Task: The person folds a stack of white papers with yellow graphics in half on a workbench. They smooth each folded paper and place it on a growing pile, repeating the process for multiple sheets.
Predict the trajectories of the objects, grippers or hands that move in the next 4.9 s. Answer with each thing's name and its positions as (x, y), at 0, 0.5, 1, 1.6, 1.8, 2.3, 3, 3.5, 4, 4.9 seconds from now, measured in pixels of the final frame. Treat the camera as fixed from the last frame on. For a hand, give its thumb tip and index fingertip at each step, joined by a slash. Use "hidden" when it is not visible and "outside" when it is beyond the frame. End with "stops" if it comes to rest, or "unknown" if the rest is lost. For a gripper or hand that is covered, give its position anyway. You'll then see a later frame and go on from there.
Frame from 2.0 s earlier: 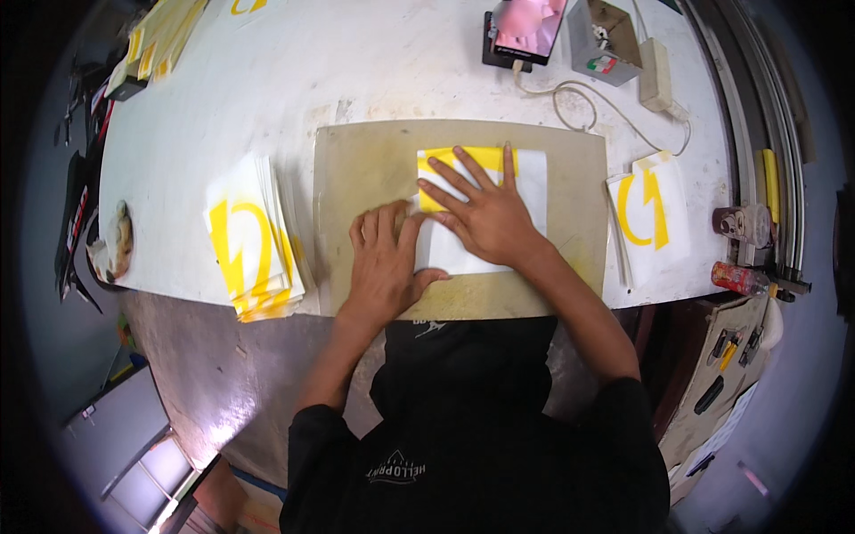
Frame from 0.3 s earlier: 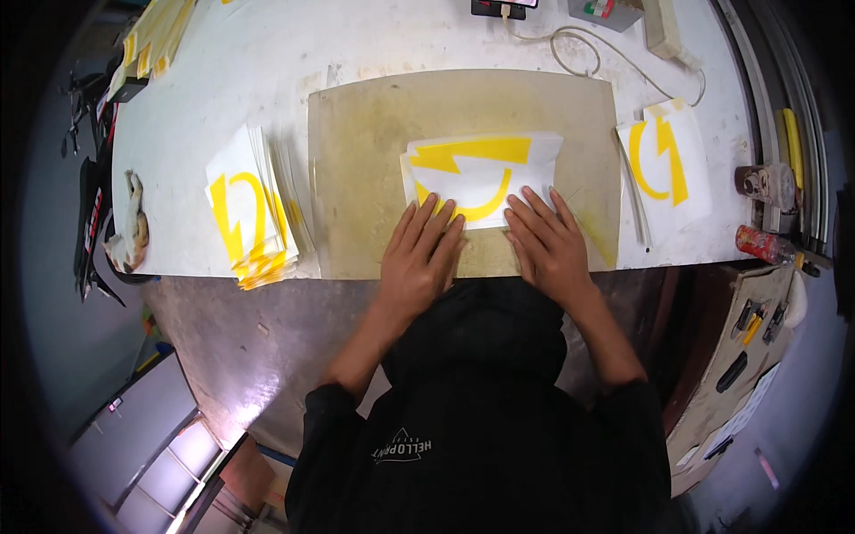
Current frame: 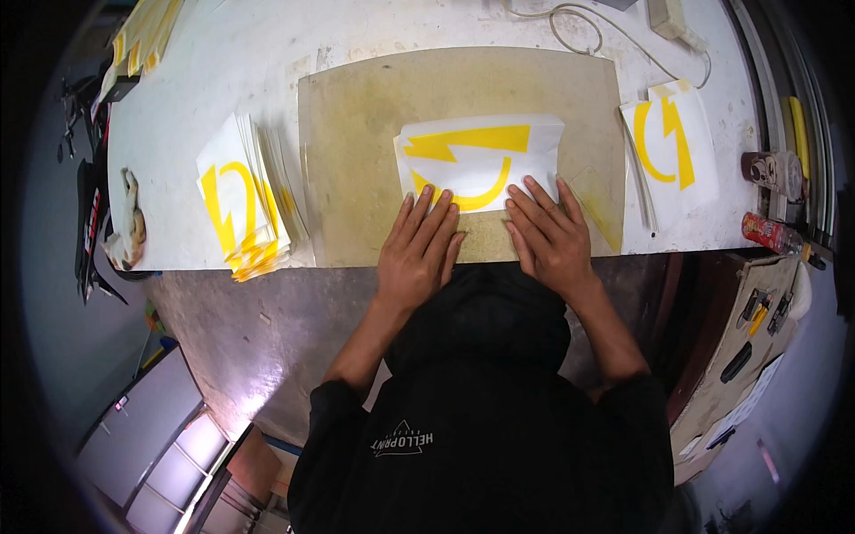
translucent yellowish scraper: (604, 227) (604, 227) (604, 227) (604, 227) (604, 227) (604, 227) (604, 227) (595, 207) (453, 158) (458, 225)
left hand: (456, 235)/(454, 209) (454, 235)/(455, 212) (457, 233)/(454, 211) (421, 219)/(424, 199) (421, 217)/(422, 193) (456, 231)/(465, 195) (463, 201)/(435, 139) (461, 199)/(421, 147) (462, 197)/(421, 146) (465, 156)/(481, 133)
right hand: (513, 226)/(510, 205) (515, 227)/(512, 208) (515, 226)/(513, 208) (473, 220)/(457, 199) (539, 209)/(530, 189) (466, 150)/(457, 124) (452, 192)/(454, 137) (598, 221)/(612, 218) (481, 192)/(469, 164) (494, 248)/(477, 230)

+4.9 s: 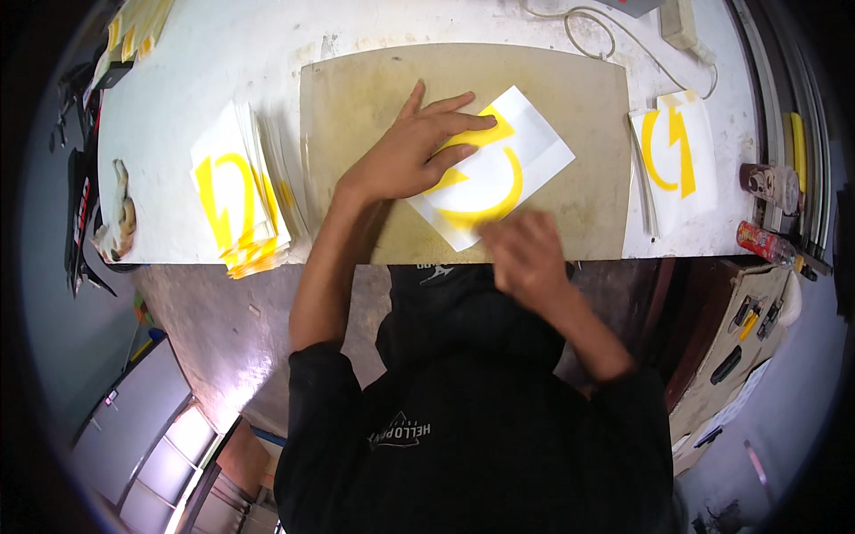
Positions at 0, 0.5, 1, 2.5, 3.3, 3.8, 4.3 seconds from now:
white paper with yellow graphic: (485, 168) (471, 154) (471, 151) (467, 204) (493, 207) (484, 215) (479, 207)
translucent yellowish scraper: (465, 226) (484, 222) (569, 189) (603, 184) stops
left hand: (471, 154)/(488, 131) (461, 193)/(456, 152) (464, 230)/(468, 164) (402, 203)/(424, 190) (408, 200)/(432, 210) (411, 204)/(387, 167) (440, 207)/(447, 219)
right hand: (497, 249)/(481, 230) (513, 236)/(495, 216) (582, 210)/(593, 187) (547, 200)/(562, 176) (550, 220)/(535, 196) (540, 216)/(512, 195) (538, 170)/(510, 182)

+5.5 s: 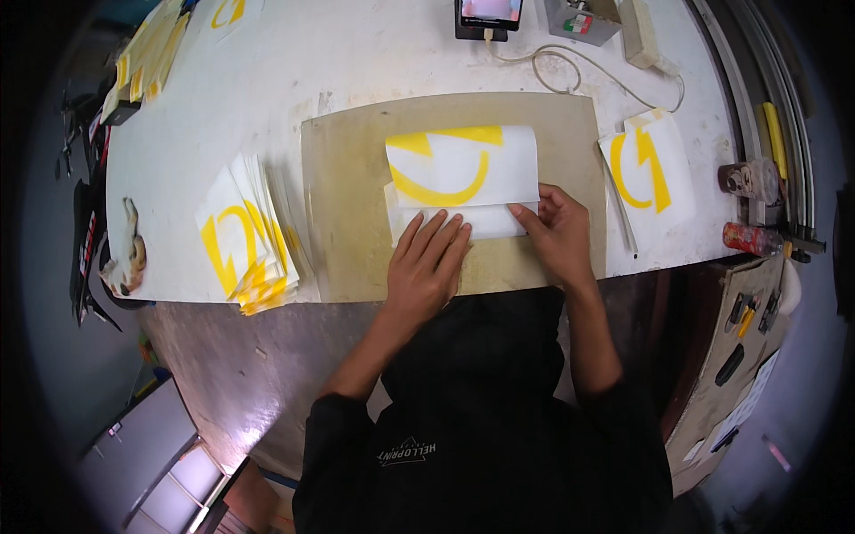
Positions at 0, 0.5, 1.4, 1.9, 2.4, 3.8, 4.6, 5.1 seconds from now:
white paper with yellow graphic: (464, 184) (464, 202) (460, 198) (457, 186) (460, 187) (448, 190) (459, 203) (457, 215)
left hand: (459, 249)/(468, 227) (453, 267)/(464, 245) (433, 268)/(423, 249) (444, 257)/(437, 222) (458, 292)/(440, 253) (431, 258)/(401, 153) (428, 253)/(441, 231) (415, 253)/(391, 224)
right hand: (512, 206)/(519, 193) (499, 261)/(498, 242) (552, 152)/(515, 121) (434, 225)/(421, 190) (421, 218)/(411, 173) (494, 212)/(493, 165) (504, 243)/(484, 223) (513, 240)/(498, 226)

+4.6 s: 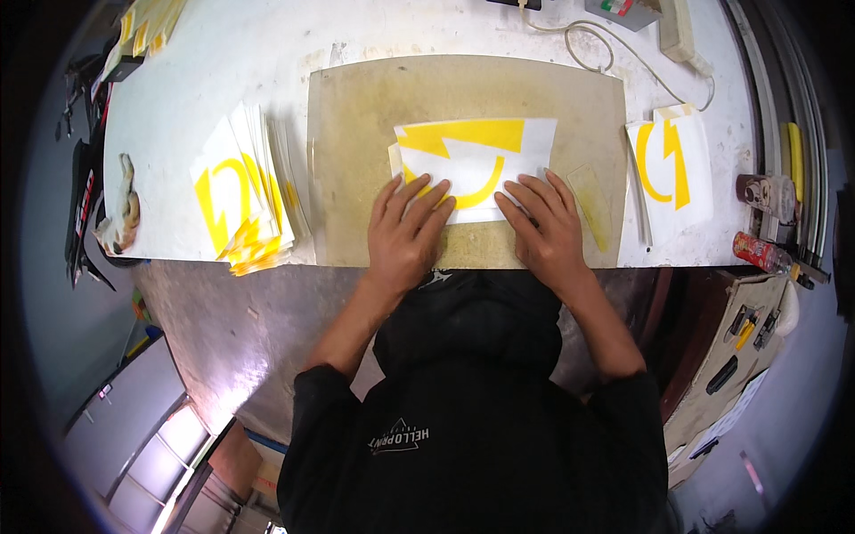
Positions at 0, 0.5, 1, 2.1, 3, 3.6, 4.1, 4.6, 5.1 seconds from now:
translucent yellowish scraper: (592, 214) (592, 214) (592, 214) (592, 214) (592, 214) (592, 214) (592, 214) (592, 214) (566, 206)
left hand: (436, 220)/(452, 199) (422, 219)/(399, 187) (425, 194)/(405, 169) (456, 234)/(462, 205) (457, 235)/(461, 203) (425, 209)/(428, 191) (418, 210)/(430, 182) (465, 210)/(470, 184) (471, 196)/(465, 151)
right hand: (517, 218)/(499, 194) (528, 216)/(514, 199) (525, 204)/(518, 195) (512, 230)/(512, 211) (510, 236)/(512, 213) (509, 217)/(499, 193) (551, 216)/(548, 195) (487, 150)/(483, 120) (474, 126)/(476, 108)

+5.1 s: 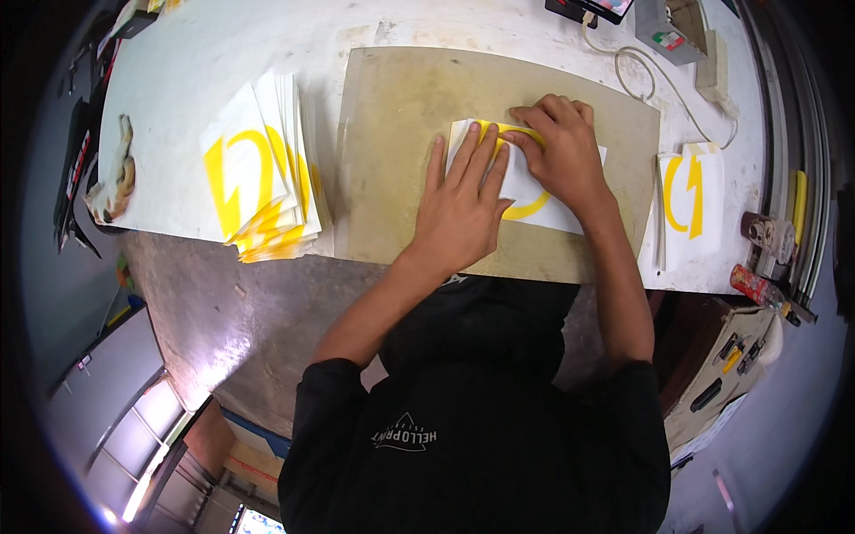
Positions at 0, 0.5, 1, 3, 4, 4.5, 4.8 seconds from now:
white paper with yellow graphic: (524, 174) (523, 174) (522, 174) (517, 164) (521, 159) (510, 162) (512, 159)
translucent yellowish scraper: (597, 225) (573, 215) (545, 204) (524, 227) (573, 241) (577, 232) (574, 233)
left hand: (504, 202)/(506, 156) (502, 200)/(482, 135) (509, 209)/(480, 148) (509, 221)/(512, 164) (502, 210)/(517, 157) (507, 226)/(542, 207) (512, 231)/(554, 211)
right hand: (517, 132)/(521, 115) (597, 206)/(622, 185) (556, 233)/(566, 222) (539, 235)/(536, 211) (574, 265)/(587, 247) (587, 254)/(598, 232) (579, 253)/(591, 232)

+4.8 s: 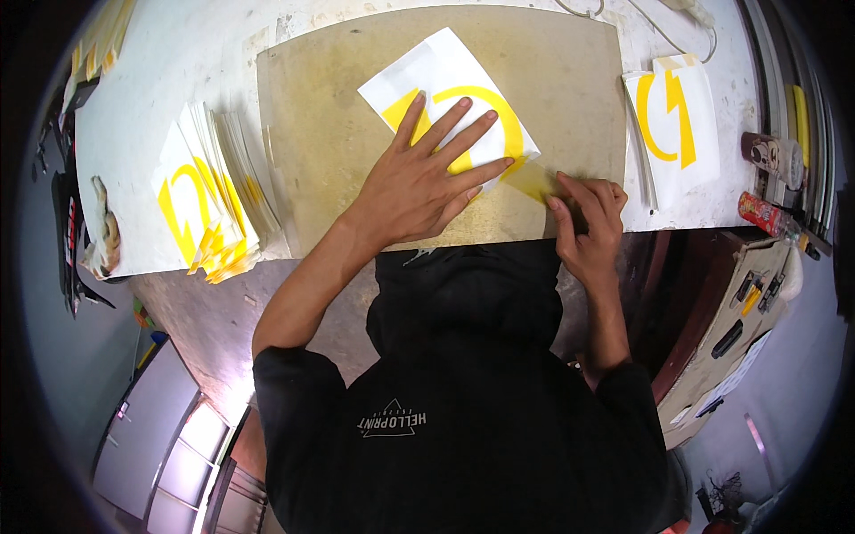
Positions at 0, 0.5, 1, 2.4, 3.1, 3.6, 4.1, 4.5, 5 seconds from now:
white paper with yellow graphic: (449, 115) (449, 117) (449, 116) (451, 114) (193, 192) (195, 205) (214, 196) (204, 187) (205, 192)
translucent yellowish scraper: (536, 182) (532, 182) (541, 188) (571, 148) (578, 150) (566, 144) (580, 168) stops
thick stack of folded white and yellow papers: (206, 195) (206, 195) (206, 195) (206, 195) (206, 195) (206, 195) (225, 207) (217, 198) (221, 195)
left hand: (468, 192)/(508, 161) (470, 184)/(508, 137) (491, 191)/(512, 134) (475, 186)/(472, 174) (216, 242)/(216, 229) (226, 264)/(217, 262) (178, 184)/(197, 189) (184, 186)/(201, 180) (220, 207)/(195, 182)
right hand: (551, 202)/(558, 177) (548, 200)/(553, 173) (550, 203)/(562, 176) (575, 172)/(592, 154) (585, 169)/(597, 152) (577, 153)/(601, 135) (199, 189)/(246, 124) (204, 201)/(247, 132) (239, 224)/(225, 180)

